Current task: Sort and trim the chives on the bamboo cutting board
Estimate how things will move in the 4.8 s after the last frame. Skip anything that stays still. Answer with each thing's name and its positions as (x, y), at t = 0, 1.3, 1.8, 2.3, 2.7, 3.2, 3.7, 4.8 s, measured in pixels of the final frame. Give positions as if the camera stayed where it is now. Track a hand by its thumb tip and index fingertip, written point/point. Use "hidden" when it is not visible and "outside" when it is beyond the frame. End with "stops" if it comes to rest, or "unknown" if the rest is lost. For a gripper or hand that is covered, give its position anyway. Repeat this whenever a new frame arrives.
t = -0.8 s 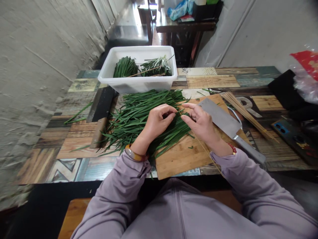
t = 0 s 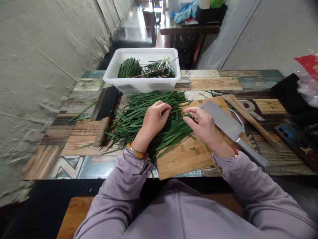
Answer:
left hand: (168, 110)/(172, 111) (167, 110)/(171, 108) (175, 113)/(177, 114) (175, 113)/(178, 115) (175, 113)/(179, 115) (177, 114)/(180, 116) (176, 113)/(180, 115) (181, 117)/(184, 119)

